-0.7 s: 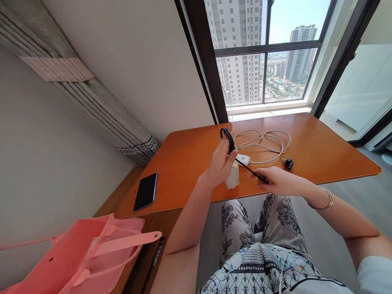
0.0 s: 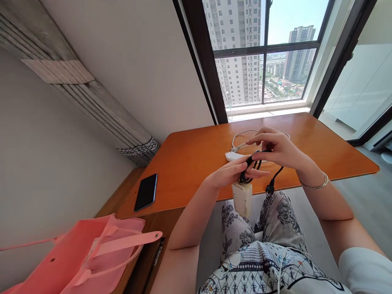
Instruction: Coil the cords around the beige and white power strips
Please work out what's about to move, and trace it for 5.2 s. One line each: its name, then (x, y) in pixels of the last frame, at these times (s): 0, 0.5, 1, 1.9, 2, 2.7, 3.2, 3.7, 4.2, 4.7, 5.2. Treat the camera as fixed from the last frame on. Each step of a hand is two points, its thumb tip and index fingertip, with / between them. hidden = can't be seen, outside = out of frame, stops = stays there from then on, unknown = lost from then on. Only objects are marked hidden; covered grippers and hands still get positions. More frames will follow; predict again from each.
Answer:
beige power strip with black cord: (243, 199) (244, 198) (252, 189) (239, 176) (240, 178) (246, 198) (242, 191) stops
left hand: (248, 164)/(259, 169) (229, 148)/(244, 161) (231, 144)/(237, 160) (245, 154)/(255, 146) (248, 154)/(258, 148) (247, 148)/(248, 164) (258, 153)/(256, 153) (253, 146)/(246, 152) (252, 145)/(249, 153) (255, 150)/(249, 156) (254, 151)/(249, 153)
right hand: (251, 158)/(245, 146) (259, 150)/(252, 152) (254, 148)/(249, 154) (253, 182)/(243, 175) (250, 179)/(243, 184) (246, 148)/(245, 140) (253, 142)/(247, 144) (260, 153)/(263, 132) (261, 154)/(254, 143) (260, 155)/(252, 148) (258, 153)/(257, 153)

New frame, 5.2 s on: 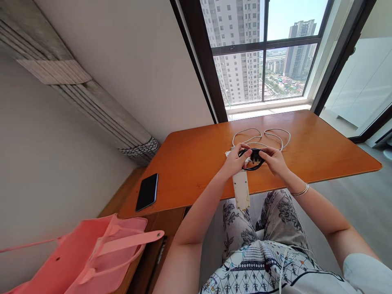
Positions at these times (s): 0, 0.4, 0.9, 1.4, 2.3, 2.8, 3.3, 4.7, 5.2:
beige power strip with black cord: (241, 189) (247, 192) (248, 194) (249, 187) (256, 151) (257, 151) (256, 154) (308, 121) (302, 119)
left hand: (254, 150)/(249, 152) (252, 145)/(250, 153) (259, 153)/(252, 154) (247, 141)/(244, 147) (245, 144)/(256, 150) (252, 156)/(256, 158) (252, 160)/(254, 158) (245, 162)/(245, 158) (244, 165)/(247, 162)
right hand: (258, 152)/(257, 152) (259, 152)/(256, 144) (256, 151)/(260, 155) (256, 166)/(251, 161) (255, 157)/(258, 154) (258, 152)/(254, 152) (258, 152)/(258, 147) (307, 122)/(309, 122) (301, 121)/(303, 120)

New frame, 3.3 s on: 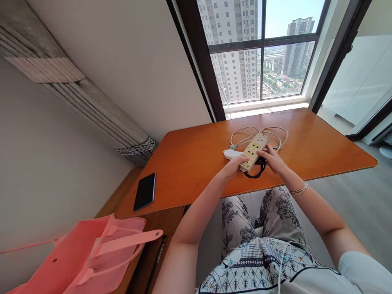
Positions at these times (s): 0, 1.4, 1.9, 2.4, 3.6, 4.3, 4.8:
beige power strip with black cord: (254, 152) (305, 119) (300, 117) hidden (293, 117) stops
left hand: (250, 158)/(252, 157) (244, 161)/(243, 157) (242, 164)/(245, 161) stops
right hand: (256, 151)/(256, 146) (305, 120)/(307, 120) (299, 119)/(301, 119) unknown

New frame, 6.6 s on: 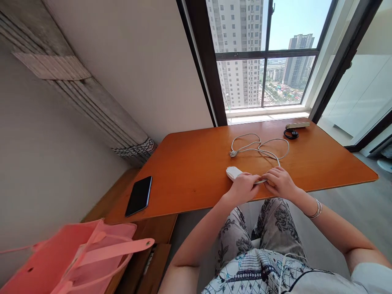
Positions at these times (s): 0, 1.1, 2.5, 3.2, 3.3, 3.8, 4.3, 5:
white power strip with gray cord: (236, 174) (240, 166) (233, 237) (236, 232) (236, 235) (236, 235) (238, 216) (237, 186)
left hand: (258, 185)/(261, 186) (247, 175)/(258, 161) (243, 197)/(239, 207) (243, 183)/(247, 194) (241, 184)/(247, 193) (227, 174)/(227, 182) (214, 164)/(217, 176) (228, 177)/(227, 177)
right hand: (266, 180)/(261, 179) (257, 184)/(249, 179) (271, 184)/(257, 190) (268, 167)/(261, 179) (268, 167)/(260, 180) (263, 168)/(256, 178) (253, 186)/(251, 181) (256, 190)/(250, 185)

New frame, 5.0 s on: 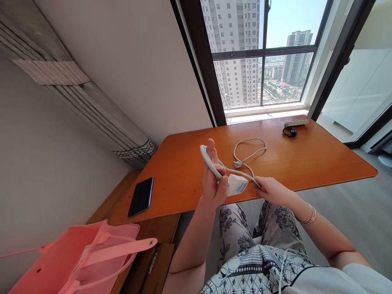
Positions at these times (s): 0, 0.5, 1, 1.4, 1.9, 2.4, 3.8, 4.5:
white power strip with gray cord: (236, 185) (234, 198) (242, 216) (233, 227) (236, 230) (238, 228) (240, 215) (237, 199)
left hand: (226, 176)/(226, 177) (246, 177)/(248, 179) (246, 175)/(251, 180) (236, 173)/(242, 187) (239, 182)/(240, 186) (239, 181)/(242, 187) (199, 159)/(210, 179) (218, 175)/(220, 183)
right hand: (255, 188)/(249, 184) (254, 198)/(250, 197) (245, 178)/(242, 173) (243, 170)/(241, 163) (257, 160)/(246, 162) (257, 162)/(245, 159) (250, 178)/(243, 174) (253, 187)/(245, 183)

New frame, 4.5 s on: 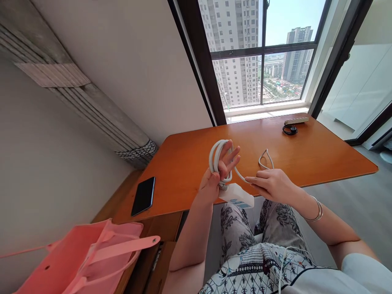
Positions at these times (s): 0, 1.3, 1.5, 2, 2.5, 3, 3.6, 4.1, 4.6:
white power strip with gray cord: (237, 196) (229, 234) (235, 225) (240, 224) (234, 195) (241, 205) (234, 231) (229, 232) (233, 226)
left hand: (217, 172)/(220, 181) (237, 179)/(240, 191) (240, 176)/(246, 186) (221, 163)/(226, 178) (186, 158)/(202, 170) (240, 175)/(246, 179) (253, 184)/(262, 197) (246, 192)/(245, 191) (245, 181)/(248, 181)
right hand: (252, 185)/(245, 181) (255, 176)/(246, 173) (256, 165)/(250, 170) (257, 166)/(249, 175) (261, 179)/(252, 169) (258, 193)/(250, 191) (249, 193)/(252, 173) (260, 187)/(249, 179) (262, 164)/(257, 175)

